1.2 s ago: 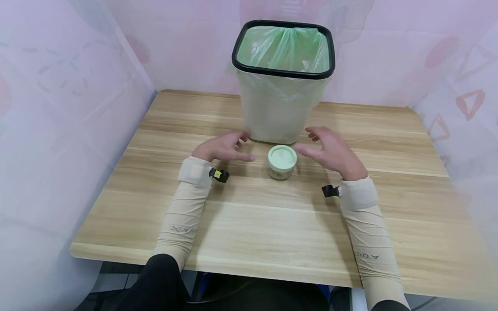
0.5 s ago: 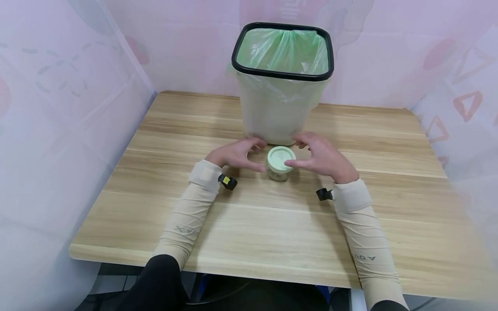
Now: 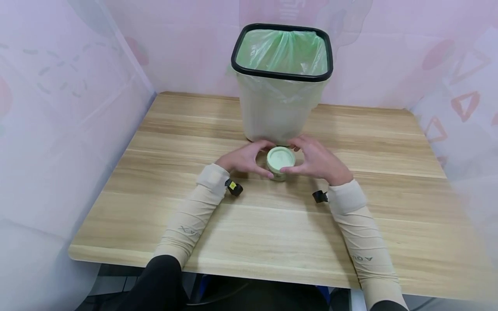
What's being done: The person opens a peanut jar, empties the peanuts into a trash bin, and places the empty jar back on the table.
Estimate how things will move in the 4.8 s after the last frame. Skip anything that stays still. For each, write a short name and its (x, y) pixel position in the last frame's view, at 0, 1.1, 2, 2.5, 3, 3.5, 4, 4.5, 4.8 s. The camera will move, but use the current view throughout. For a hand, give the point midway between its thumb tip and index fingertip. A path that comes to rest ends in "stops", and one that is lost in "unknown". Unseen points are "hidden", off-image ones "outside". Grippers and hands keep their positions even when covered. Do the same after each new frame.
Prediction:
left hand: (268, 161) (275, 166) (276, 163) (278, 162) (280, 161) (281, 162) stops

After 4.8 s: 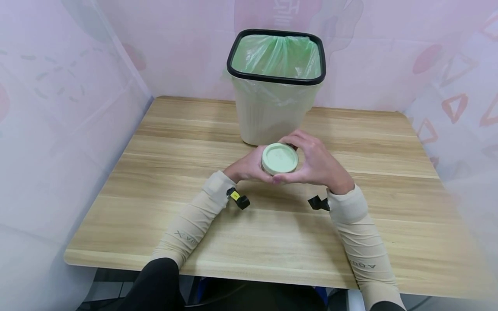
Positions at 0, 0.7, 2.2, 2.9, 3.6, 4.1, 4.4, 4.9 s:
pale green jar lid: (279, 158) (279, 164) (280, 145) (281, 149) (284, 159) (280, 149) (279, 145) (279, 145)
small clear peanut jar: (278, 171) (277, 176) (277, 158) (279, 162) (281, 172) (278, 162) (277, 158) (277, 158)
left hand: (277, 167) (275, 175) (278, 152) (280, 156) (282, 166) (280, 157) (277, 151) (276, 151)
right hand: (270, 164) (269, 169) (274, 151) (276, 154) (279, 160) (278, 151) (274, 152) (273, 151)

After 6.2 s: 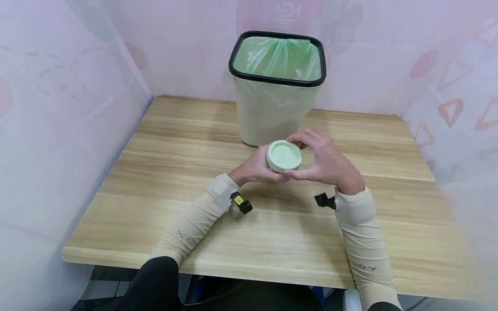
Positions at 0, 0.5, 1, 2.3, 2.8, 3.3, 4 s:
pale green jar lid: (284, 155) (281, 148) (278, 141) (280, 145) (283, 149) (283, 148) (281, 145)
small clear peanut jar: (281, 168) (279, 161) (276, 155) (278, 158) (280, 162) (280, 161) (279, 158)
left hand: (282, 162) (279, 154) (276, 147) (278, 150) (282, 154) (283, 154) (279, 151)
right hand: (279, 160) (279, 151) (275, 149) (276, 152) (279, 154) (283, 148) (276, 151)

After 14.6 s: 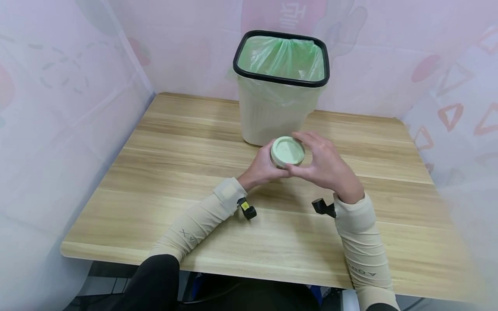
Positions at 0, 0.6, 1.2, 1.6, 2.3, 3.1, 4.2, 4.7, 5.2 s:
pale green jar lid: (288, 151) (288, 152) (289, 152) (289, 153) (289, 152) (290, 152) (292, 151) (294, 151) (301, 151)
small clear peanut jar: (284, 163) (284, 164) (285, 164) (285, 165) (285, 164) (285, 163) (281, 161) (277, 157) (278, 152)

